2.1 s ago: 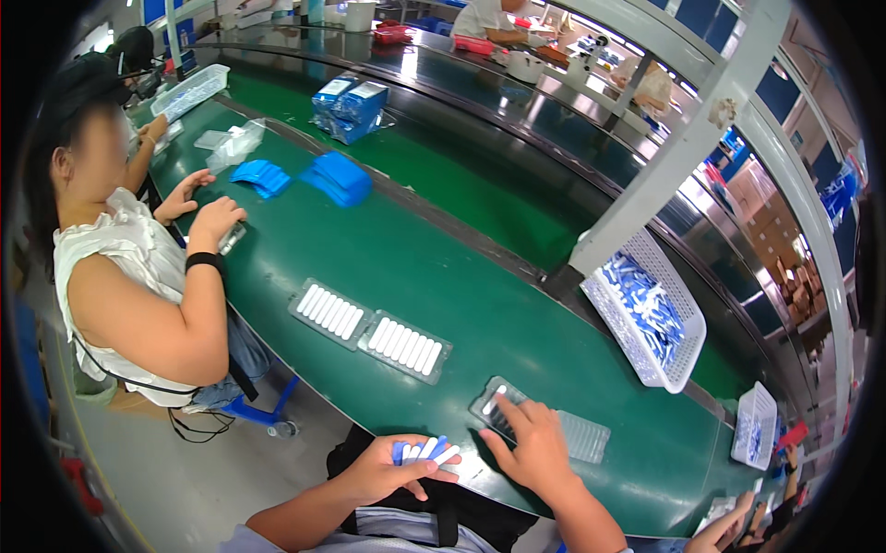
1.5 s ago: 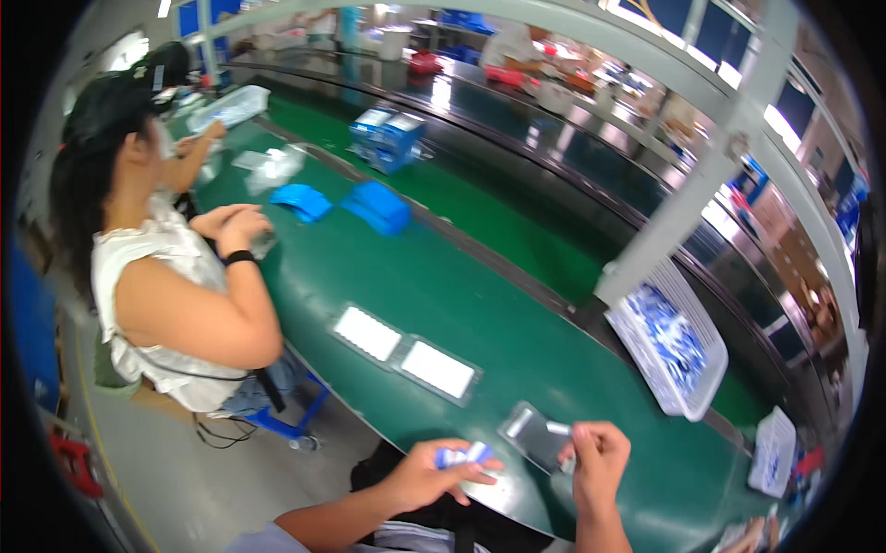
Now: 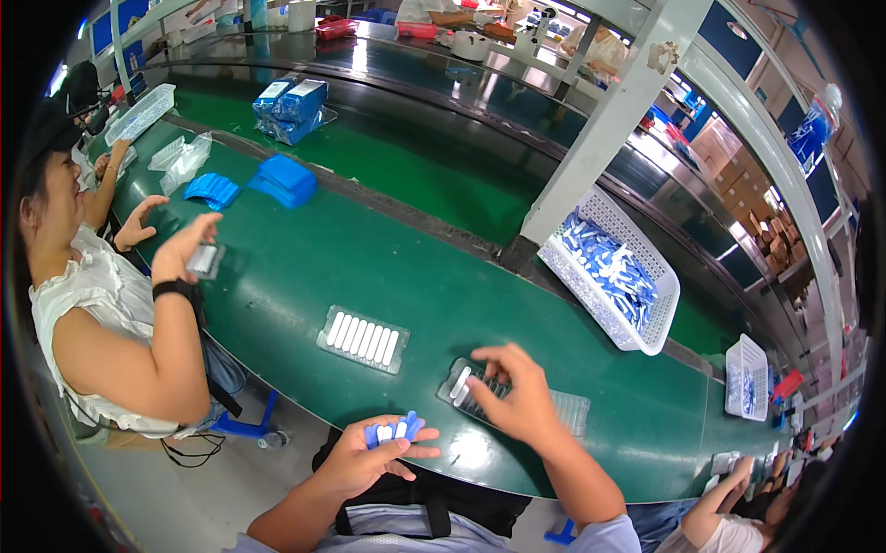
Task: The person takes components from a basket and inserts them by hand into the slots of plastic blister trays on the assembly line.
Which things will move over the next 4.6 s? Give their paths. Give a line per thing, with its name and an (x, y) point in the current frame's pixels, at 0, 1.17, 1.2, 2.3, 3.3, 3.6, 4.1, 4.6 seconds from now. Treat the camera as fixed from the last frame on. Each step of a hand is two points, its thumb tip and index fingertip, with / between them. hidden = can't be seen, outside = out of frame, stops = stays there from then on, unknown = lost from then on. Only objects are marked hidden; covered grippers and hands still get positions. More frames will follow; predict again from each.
clear plastic blister tray: (468, 390) (468, 390) (468, 390) (468, 390) (468, 390) (468, 390) (468, 390) (492, 399)
handful of blue and white components: (393, 431) (404, 439) (402, 437) (411, 444) hidden hidden hidden hidden
blue and white component: hidden (486, 410) (490, 405) (468, 393) stops
blue and white component: hidden hidden hidden (493, 407) (479, 396) stops
left hand: (409, 442)/(420, 422) (425, 445)/(443, 432) (422, 443)/(440, 430) (426, 449)/(446, 434) (446, 419)/(459, 394) (448, 420)/(461, 395) (448, 414)/(457, 384) (458, 422)/(460, 370)
right hand: (474, 385)/(480, 356) (501, 397)/(498, 400) (511, 390)/(507, 395) (513, 399)/(513, 401) (484, 423)/(486, 390) (475, 425)/(481, 384) (472, 427)/(480, 385) (523, 447)/(545, 396)

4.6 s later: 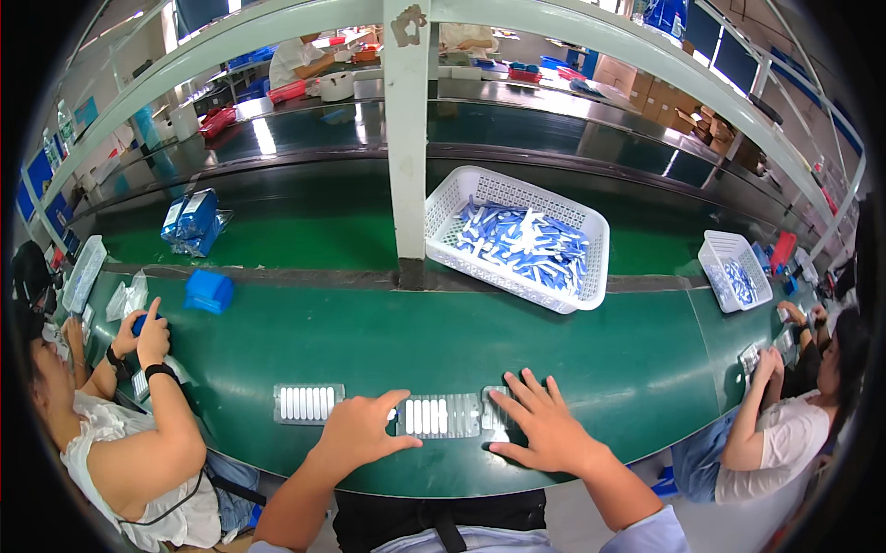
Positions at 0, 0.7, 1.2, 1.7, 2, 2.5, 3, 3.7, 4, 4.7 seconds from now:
clear plastic blister tray: (438, 416) (453, 387) stops
clear plastic blister tray: (501, 411) (535, 353) stops
handful of blue and white components: hidden (421, 398) (420, 402) (404, 399) (407, 401) (421, 409) (407, 398) (414, 407) (413, 409) (431, 423)
blue and white component: hidden hidden (449, 399) (487, 364) (477, 393) stops
left hand: (421, 446)/(405, 399) (435, 404)/(460, 395) (443, 416)/(464, 404) (418, 397)/(443, 384) (427, 401)/(447, 387) (439, 423)/(455, 390) (432, 413)/(452, 387) (435, 425)/(461, 395) (435, 427)/(463, 396) (449, 441)/(479, 415)
right hand: (494, 449)/(496, 393) (459, 399)/(455, 366) (466, 396)/(468, 392) (508, 357)/(507, 361) (484, 385)/(485, 385) (445, 403)/(447, 389) (494, 411)/(490, 405) (493, 382)/(488, 375) (494, 404)/(485, 396) (454, 420)/(445, 405)

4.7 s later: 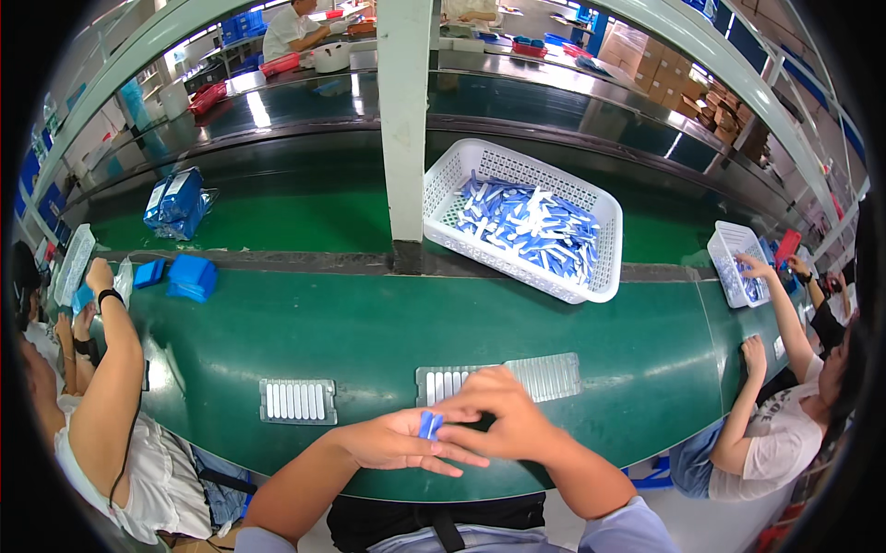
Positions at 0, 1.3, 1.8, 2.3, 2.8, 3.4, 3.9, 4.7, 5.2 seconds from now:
handful of blue and white components: (429, 426) (434, 439) (433, 423) (431, 425) (434, 430) (436, 478) (482, 492) (476, 484) (476, 499)
blue and white component: hidden hidden (445, 419) (524, 337) (518, 381) (520, 379) (517, 386) stops
blue and white component: hidden hidden hidden hidden hidden hidden hidden (504, 460) (488, 497)
left hand: (449, 447)/(481, 416) (453, 451)/(487, 446) (451, 433)/(481, 427) (444, 435)/(471, 431) (448, 451)/(461, 436) (453, 498)/(476, 458) (496, 511)/(522, 482) (486, 500)/(498, 453) (486, 502)/(514, 498)
right hand: (455, 423)/(446, 408) (450, 428)/(447, 415) (462, 411)/(463, 413) (549, 336)/(543, 340) (526, 375)/(525, 372) (524, 374)/(516, 345) (488, 486)/(490, 481) (516, 466)/(506, 446) (516, 490)/(514, 484)

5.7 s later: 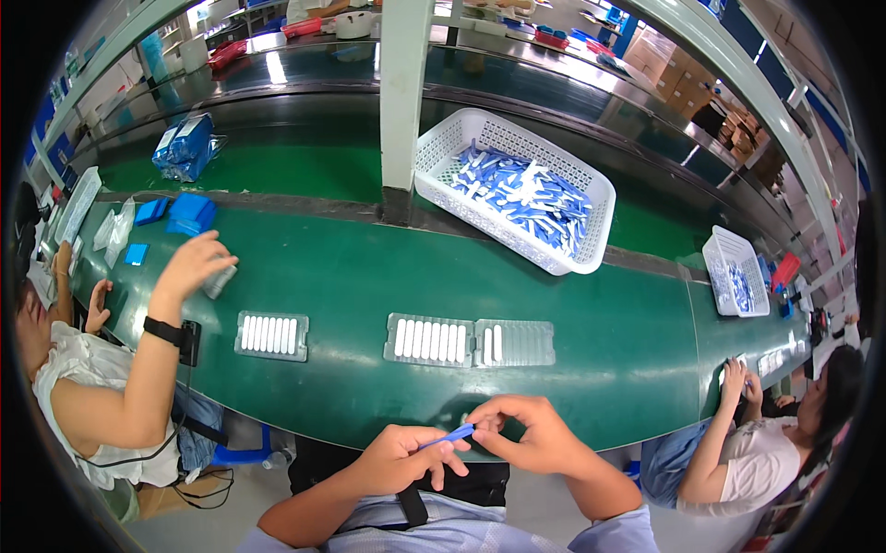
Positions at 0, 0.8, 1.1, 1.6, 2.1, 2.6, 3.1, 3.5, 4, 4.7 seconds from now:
handful of blue and white components: (440, 441) (438, 420) (439, 416) (455, 430) hidden hidden hidden hidden hidden hidden
blue and white component: (460, 433) (512, 334) (514, 331) (514, 342) (514, 342) (514, 342) (514, 342) (514, 342) (514, 342) hidden
blue and white component: hidden hidden hidden (460, 428) (523, 369) (526, 329) (537, 324) (522, 325) (526, 340) hidden
left hand: (451, 446)/(469, 447) (444, 427)/(457, 437) (446, 422)/(453, 435) (471, 434)/(475, 446) (454, 410)/(473, 394) (481, 349)/(494, 337) (473, 346)/(474, 333) (477, 348)/(481, 335) (479, 350)/(482, 338) (478, 351)/(475, 341)
right hand: (480, 437)/(473, 423) (510, 383)/(517, 351) (510, 375)/(519, 345) (479, 419)/(474, 408) (547, 366)/(542, 373) (540, 321)/(543, 329) (556, 313)/(557, 331) (547, 314)/(542, 330) (530, 338)/(530, 333) (502, 357)/(500, 339)

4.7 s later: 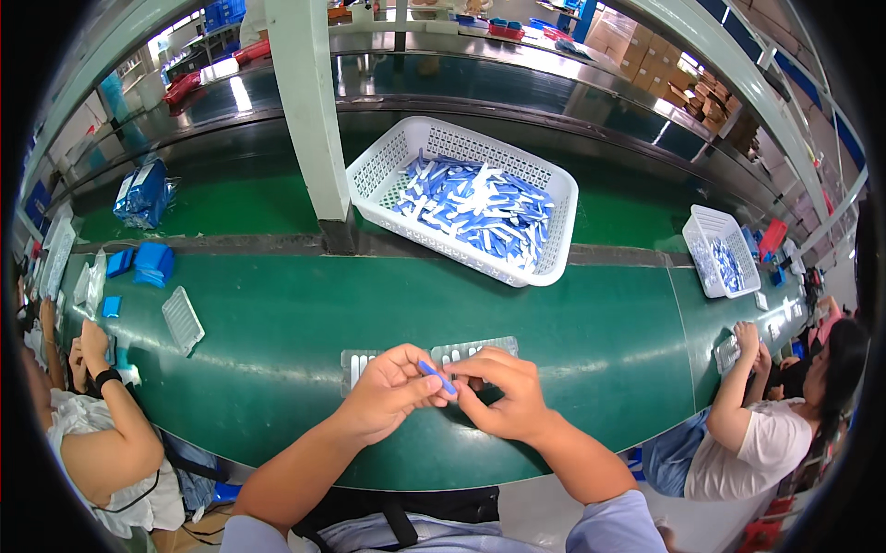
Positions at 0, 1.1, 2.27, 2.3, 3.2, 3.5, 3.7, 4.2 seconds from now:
clear plastic blister tray: (360, 371) (360, 371) (290, 431) (281, 427) hidden hidden hidden hidden
clear plastic blister tray: (475, 354) (475, 354) (375, 418) (362, 416) (351, 409) stops
blue and white component: (438, 377) (458, 367) hidden hidden hidden hidden hidden hidden
left hand: (435, 381)/(431, 371) (452, 403)/(453, 370) (334, 446)/(339, 386) (323, 447)/(327, 387) (496, 235)/(532, 203) (502, 217)/(532, 197) (508, 214)/(530, 199) (496, 213)/(512, 200)
right hand: (460, 386)/(453, 369) (480, 385)/(474, 367) (391, 441)/(389, 388) (378, 442)/(375, 390) (566, 225)/(570, 243) stops

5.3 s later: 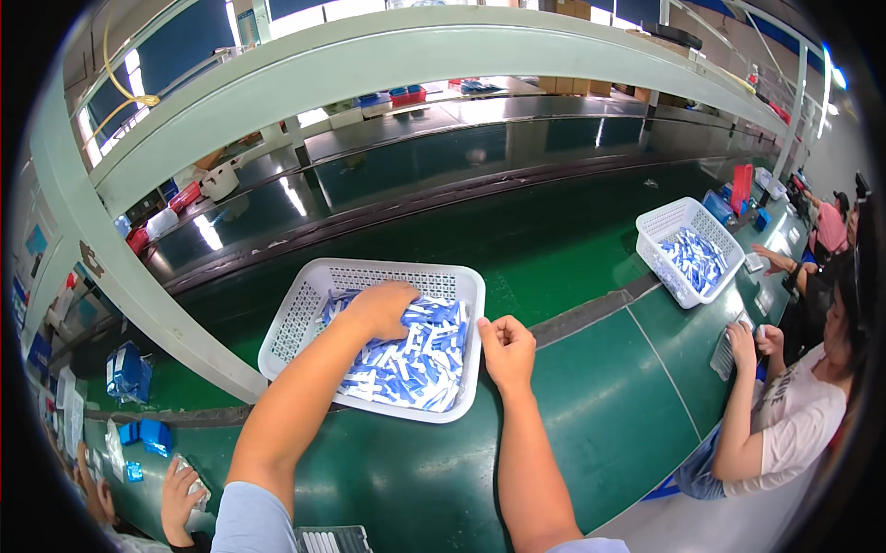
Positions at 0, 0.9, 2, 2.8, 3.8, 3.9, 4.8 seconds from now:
handful of blue and white components: hidden (415, 304) (383, 291) (312, 462) outside outside outside
left hand: (405, 331)/(418, 297) (410, 322)/(413, 292) (412, 300)/(410, 316) (348, 457)/(351, 449) outside outside outside
right hand: (483, 322)/(492, 338) (484, 321)/(492, 337) (486, 319)/(494, 335) (304, 461)/(278, 419) outside outside outside

